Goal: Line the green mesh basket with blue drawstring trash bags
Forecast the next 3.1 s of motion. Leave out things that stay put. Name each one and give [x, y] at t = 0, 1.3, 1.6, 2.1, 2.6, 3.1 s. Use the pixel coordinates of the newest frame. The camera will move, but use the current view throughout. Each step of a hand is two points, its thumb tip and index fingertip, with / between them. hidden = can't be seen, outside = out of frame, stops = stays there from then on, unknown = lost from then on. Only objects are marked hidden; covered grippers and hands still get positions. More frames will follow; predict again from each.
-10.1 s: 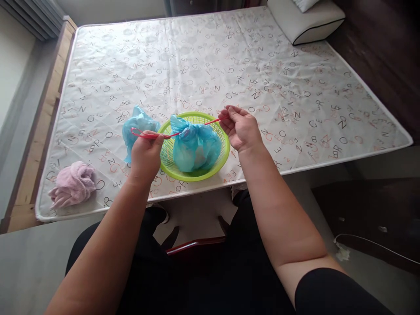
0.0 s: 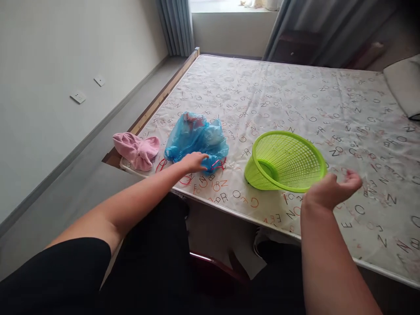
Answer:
blue drawstring trash bag: [212, 149] [226, 157] [224, 165] [225, 172] stops
left hand: [203, 167]/[206, 158] [224, 155]/[223, 154] [235, 153]/[228, 159] [242, 161]/[235, 165] [230, 158]/[224, 164] [242, 167]/[236, 161]

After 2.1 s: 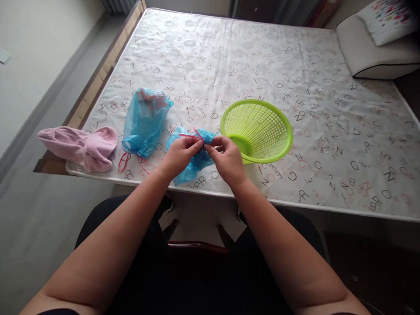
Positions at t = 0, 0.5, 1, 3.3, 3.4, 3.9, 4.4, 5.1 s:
blue drawstring trash bag: [192, 157] [193, 157] [193, 160] [181, 149] [183, 149] [185, 151] [182, 150] [186, 153]
left hand: [207, 141]/[203, 147] [195, 140]/[191, 149] [209, 148]/[203, 142] [163, 123]/[164, 126] [169, 123]/[166, 127] [168, 115]/[186, 130] [168, 116]/[172, 129] [208, 148]/[207, 146]
right hand: [204, 143]/[210, 144] [218, 131]/[219, 139] [205, 139]/[212, 140] [237, 131]/[221, 142] [224, 146]/[209, 159] [230, 131]/[215, 159] [203, 154]/[206, 154] [202, 148]/[211, 145]

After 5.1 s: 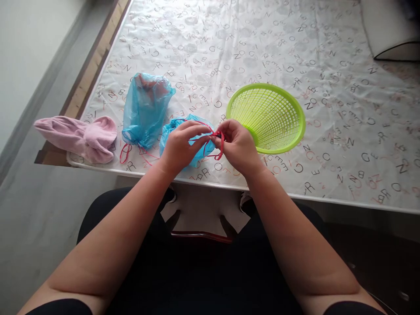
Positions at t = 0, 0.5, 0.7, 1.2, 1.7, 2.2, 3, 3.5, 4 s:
blue drawstring trash bag: [189, 143] [193, 151] [192, 151] [193, 155] [194, 155] [194, 156] [195, 160] [192, 157] [190, 152]
left hand: [213, 137]/[212, 135] [209, 142]/[212, 141] [206, 139]/[208, 141] [206, 139]/[209, 134] [201, 135]/[199, 136] [209, 138]/[206, 140] [199, 140]/[199, 128] [155, 103]/[135, 89] [171, 126]/[169, 127]
right hand: [207, 137]/[216, 134] [203, 143]/[212, 147] [204, 141]/[212, 144] [210, 140]/[214, 143] [213, 138]/[215, 138] [212, 138]/[217, 139] [208, 143]/[208, 138] [225, 123]/[223, 128] [266, 121]/[270, 105]

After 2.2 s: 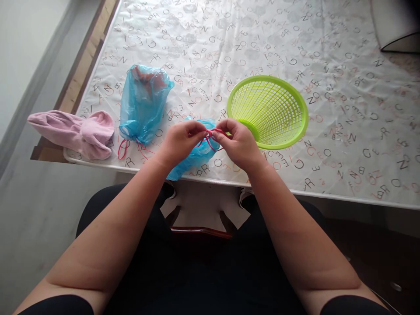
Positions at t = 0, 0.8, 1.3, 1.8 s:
left hand: [208, 133]/[205, 135] [198, 135]/[198, 123] [152, 96]/[131, 81] [169, 121]/[167, 121]
right hand: [212, 133]/[216, 134] [208, 138]/[208, 133] [225, 117]/[223, 123] [268, 115]/[272, 98]

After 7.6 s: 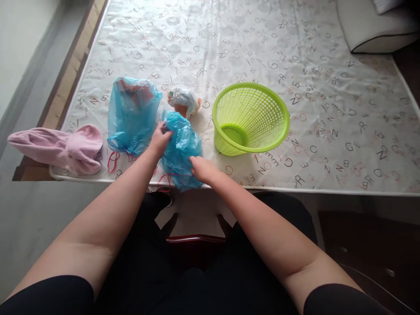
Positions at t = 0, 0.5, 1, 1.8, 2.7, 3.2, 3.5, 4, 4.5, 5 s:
blue drawstring trash bag: [182, 151] [188, 148] [189, 146] [191, 171] stops
blue drawstring trash bag: [133, 115] [133, 115] [127, 109] [165, 132] [167, 129] [169, 129] [171, 127] [170, 127] [176, 130] [170, 126]
left hand: [175, 132]/[169, 122] [160, 124]/[140, 103] [107, 114]/[108, 118] [168, 130]/[165, 121] [176, 135]/[174, 136] [186, 145]/[179, 145] [185, 140]/[181, 140] [183, 142]/[180, 144] [164, 135]/[167, 135] [184, 146]/[181, 140]
right hand: [193, 168]/[191, 164] [199, 174]/[200, 172] [183, 165]/[182, 167] [198, 128]/[195, 140] [189, 135]/[195, 142] [189, 133]/[196, 140] [191, 131]/[199, 137] [186, 133]/[196, 137] [200, 128]/[202, 135] [187, 135]/[194, 133]

